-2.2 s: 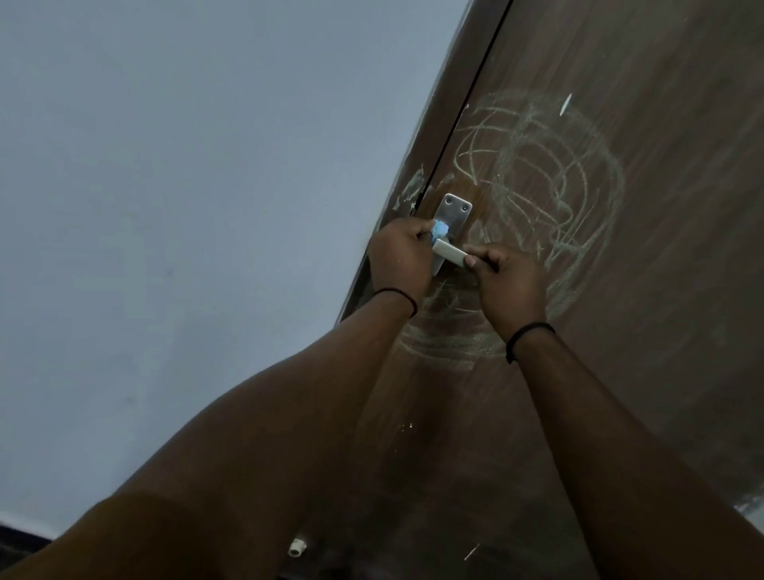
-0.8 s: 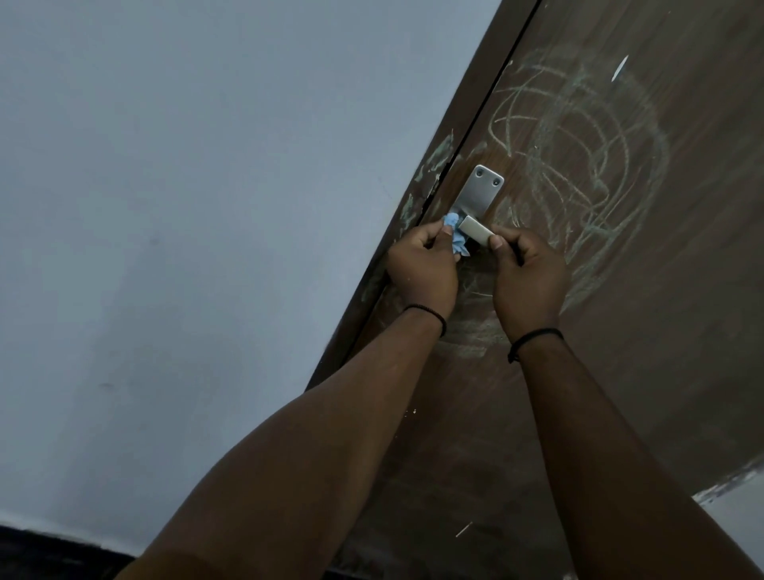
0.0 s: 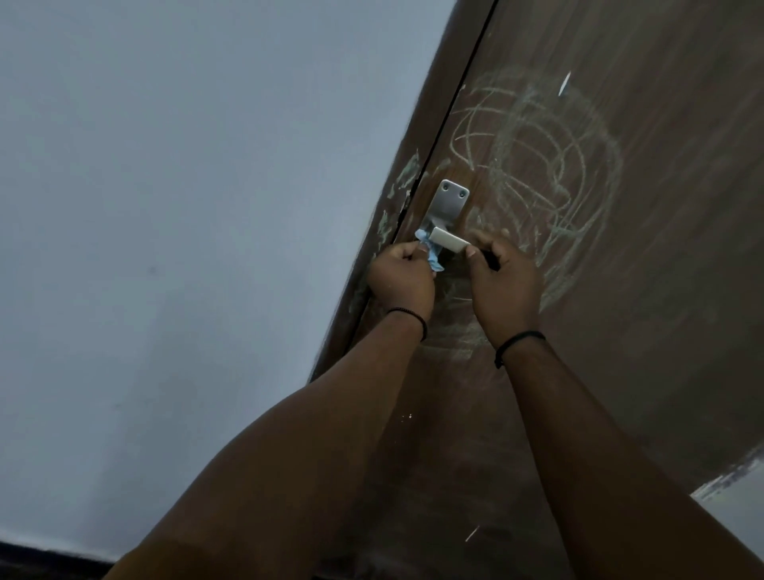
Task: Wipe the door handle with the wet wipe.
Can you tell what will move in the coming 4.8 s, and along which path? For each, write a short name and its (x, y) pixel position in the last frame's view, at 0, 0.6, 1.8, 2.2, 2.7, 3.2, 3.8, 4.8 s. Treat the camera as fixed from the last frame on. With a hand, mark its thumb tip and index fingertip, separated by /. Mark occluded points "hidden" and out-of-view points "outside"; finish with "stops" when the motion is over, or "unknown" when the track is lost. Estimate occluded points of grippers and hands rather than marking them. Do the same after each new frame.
light blue wet wipe: (429, 249) (420, 265) (426, 273) (453, 235) (486, 248) (521, 263) (439, 214) (457, 194)
left hand: (420, 250)/(421, 247) (407, 271)/(410, 272) (416, 264)/(418, 263) (425, 233)/(430, 219) (445, 244)/(438, 218) (442, 230)/(445, 219) (445, 231)/(439, 234) (439, 235)/(441, 233)
right hand: (472, 251)/(471, 233) (481, 287)/(483, 282) (421, 283)/(426, 275) (450, 253)/(456, 249) (445, 257)/(441, 267) (531, 264)/(531, 264) (448, 215)/(440, 216) (478, 191)/(465, 185)

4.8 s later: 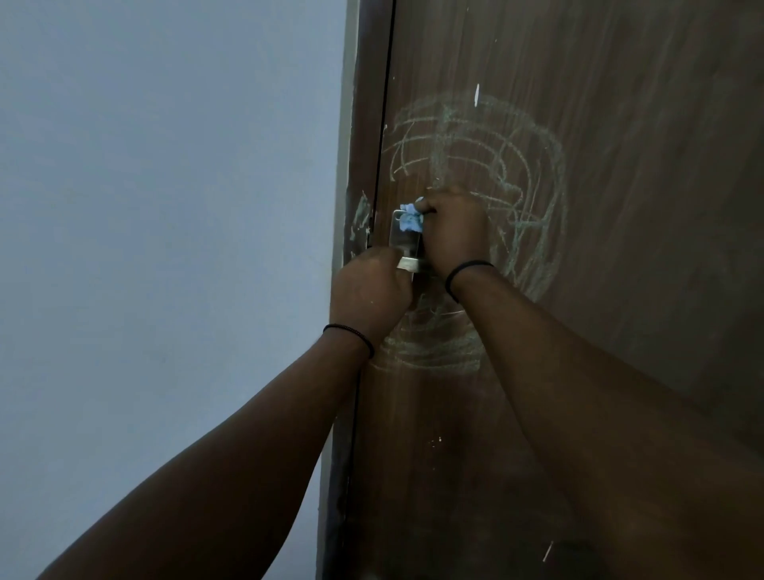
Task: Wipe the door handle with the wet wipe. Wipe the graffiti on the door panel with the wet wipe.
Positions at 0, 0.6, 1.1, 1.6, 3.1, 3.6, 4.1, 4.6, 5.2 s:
light blue wet wipe: (411, 219) (422, 221) (422, 235) (391, 188) (433, 180) (461, 153) (469, 108) (475, 89) (466, 169)
left hand: (398, 263)/(403, 260) (399, 261)/(401, 260) (400, 264)/(402, 255) (400, 281)/(405, 254) (414, 247)/(413, 221) (416, 177)/(411, 120) (414, 182)/(412, 122) (414, 172)/(414, 118) (419, 186)/(413, 124)
right hand: (429, 211)/(416, 209) (433, 211)/(422, 214) (431, 231)/(422, 233) (396, 199)/(401, 200) (445, 229)/(425, 196) (470, 207)/(451, 163) (464, 163)/(460, 115) (457, 142)/(467, 95) (462, 218)/(452, 180)

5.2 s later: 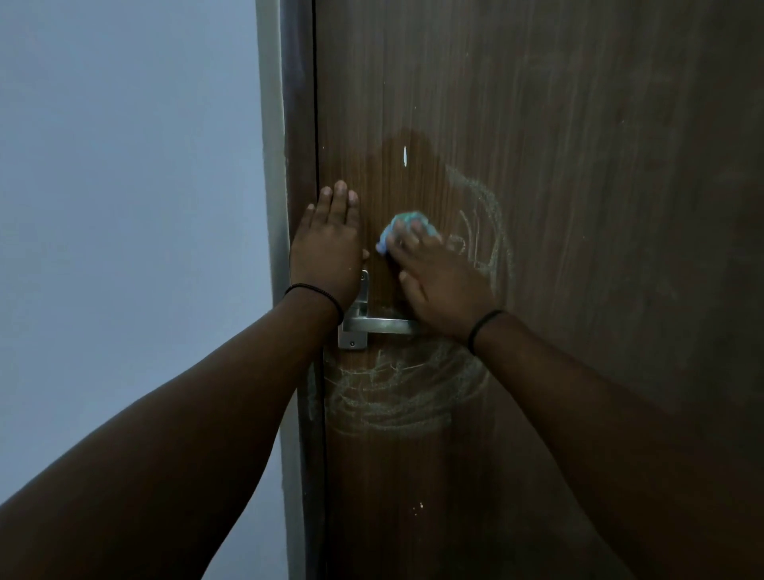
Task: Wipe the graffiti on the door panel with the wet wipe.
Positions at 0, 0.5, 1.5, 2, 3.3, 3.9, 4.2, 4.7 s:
light blue wet wipe: (405, 225) (414, 184) (443, 155) (400, 135) (432, 238) (479, 226) (463, 271) (483, 289)
left hand: (362, 244)/(348, 187) (363, 242)/(350, 189) (383, 241)/(373, 183) (375, 255)/(372, 218) (392, 241)/(382, 197) (394, 239)/(392, 189) (403, 259)/(395, 205) (377, 249)/(384, 202)
right hand: (406, 273)/(393, 236) (405, 230)/(408, 190) (434, 202)/(440, 158) (385, 184)/(392, 139) (434, 282)/(427, 240) (470, 270)/(472, 227) (460, 317)/(459, 274) (477, 334)/(479, 290)

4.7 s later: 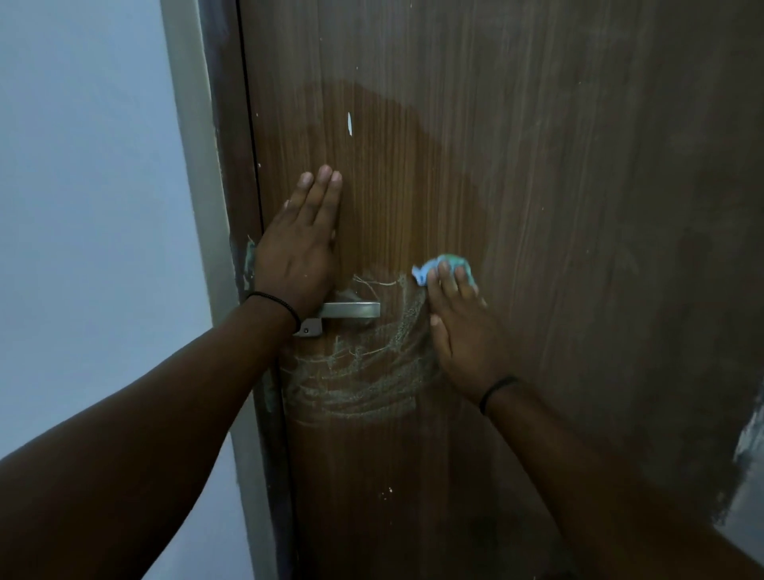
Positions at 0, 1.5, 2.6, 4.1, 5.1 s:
light blue wet wipe: (441, 267) (398, 222) (379, 323) (350, 334) (308, 334)
left hand: (325, 228)/(329, 175) (322, 226)/(325, 174) (302, 247)/(320, 189) (287, 257)/(318, 207) (289, 271)/(285, 280)
right hand: (436, 314)/(437, 268) (392, 276)/(390, 228) (393, 362)/(377, 325) (359, 335)/(350, 332) (324, 332)/(318, 324)

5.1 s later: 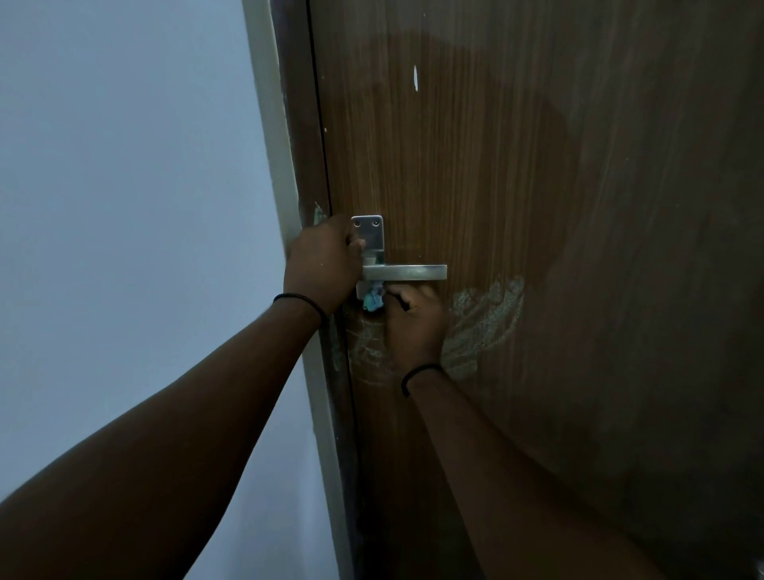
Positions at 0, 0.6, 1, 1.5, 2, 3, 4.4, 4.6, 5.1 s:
light blue wet wipe: (374, 298) (401, 316) (403, 302) (453, 276) (525, 264) (475, 275) (505, 201) (501, 264) (506, 323)
left hand: (356, 236)/(352, 245) (338, 222)/(338, 224) (316, 200)/(328, 185) (371, 215)/(378, 161) (422, 203)/(416, 153) (418, 210)/(415, 158) (409, 236)/(407, 188) (411, 236)/(408, 188) (393, 272)/(377, 236)
right hand: (389, 296)/(383, 288) (415, 319)/(412, 305) (414, 306)/(407, 304) (454, 315)/(453, 278) (486, 303)/(521, 269) (446, 319)/(473, 279) (477, 251)/(505, 208) (483, 311)/(501, 271) (514, 352)/(515, 324)

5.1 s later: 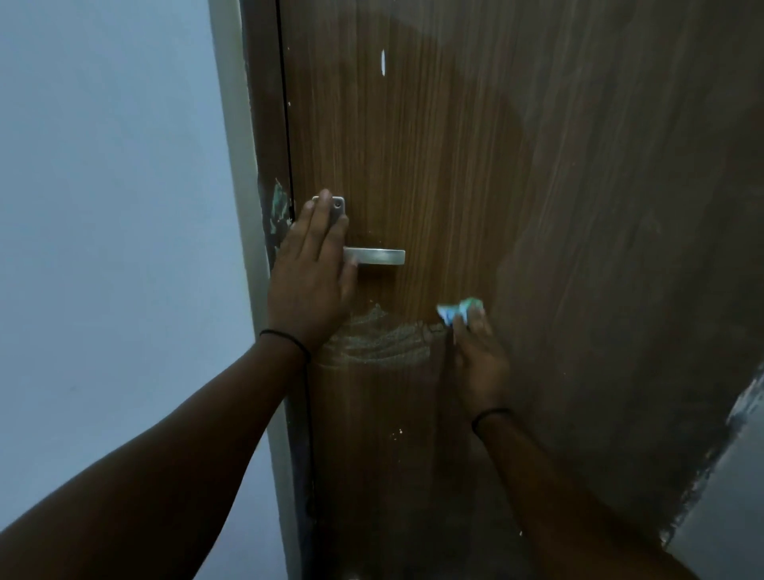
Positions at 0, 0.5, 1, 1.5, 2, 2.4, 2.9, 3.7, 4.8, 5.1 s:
light blue wet wipe: (458, 311) (422, 362) (414, 363) (416, 356) (417, 353) (363, 357) (348, 350) (304, 339) (286, 297) (280, 285)
left hand: (352, 253)/(338, 218) (364, 376)/(360, 388) (354, 401)/(353, 404) (345, 377)/(347, 413) (348, 378)/(348, 407) (349, 376)/(346, 404) (349, 375)/(348, 405) (342, 392)/(347, 411) unknown
right hand: (465, 338)/(467, 313) (439, 348)/(431, 348) (424, 354)/(417, 352) (429, 348)/(423, 344) (433, 343)/(425, 341) (368, 376)/(361, 359) (353, 367)/(348, 351) (310, 347)/(309, 341) unknown

